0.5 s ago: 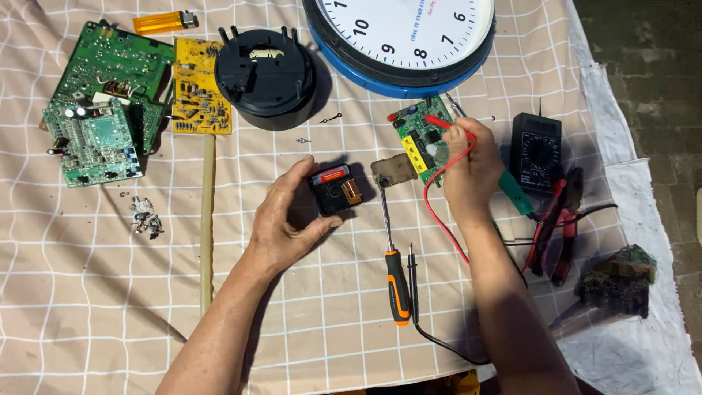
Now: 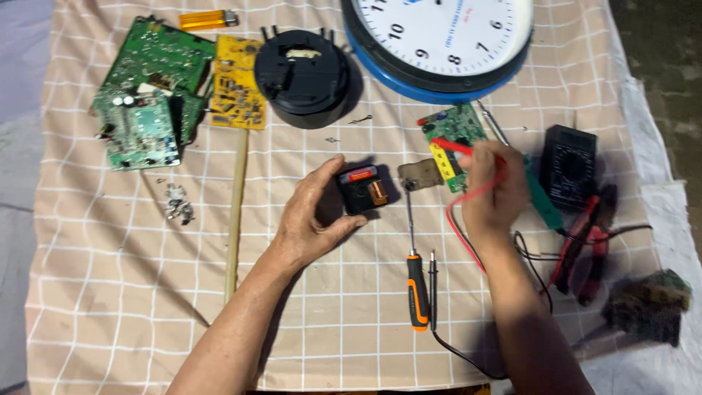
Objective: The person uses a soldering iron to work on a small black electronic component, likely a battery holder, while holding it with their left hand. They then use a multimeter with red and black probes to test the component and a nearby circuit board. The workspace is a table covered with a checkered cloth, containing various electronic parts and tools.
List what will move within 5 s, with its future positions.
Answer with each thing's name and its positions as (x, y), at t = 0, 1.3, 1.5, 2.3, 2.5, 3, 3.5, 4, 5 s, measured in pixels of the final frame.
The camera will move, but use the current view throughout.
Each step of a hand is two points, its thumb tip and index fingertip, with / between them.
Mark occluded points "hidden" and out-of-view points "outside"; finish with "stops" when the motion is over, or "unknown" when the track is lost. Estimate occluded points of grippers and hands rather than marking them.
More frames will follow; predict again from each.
red multimeter probe: (458, 149) (475, 136) (474, 136) (476, 134) (476, 130) (508, 190) (502, 207) stops
black multimeter probe: (433, 292) (433, 292) (433, 292) (433, 292) (433, 292) (433, 292) (433, 292) (474, 338) (533, 313)
left hand: (362, 219)/(338, 158) (362, 221)/(338, 159) (362, 219)/(338, 159) (363, 220)/(335, 157) (364, 217)/(333, 155) (360, 216)/(328, 153) (352, 210)/(325, 151) (355, 214)/(326, 154) (358, 210)/(323, 148)
right hand: (480, 150)/(477, 148) (498, 140)/(495, 135) (498, 133)/(493, 129) (487, 140)/(492, 131) (489, 149)/(495, 138) (529, 220)/(521, 210) (523, 240)/(515, 216) (458, 356)/(471, 351) (517, 262)/(539, 287)

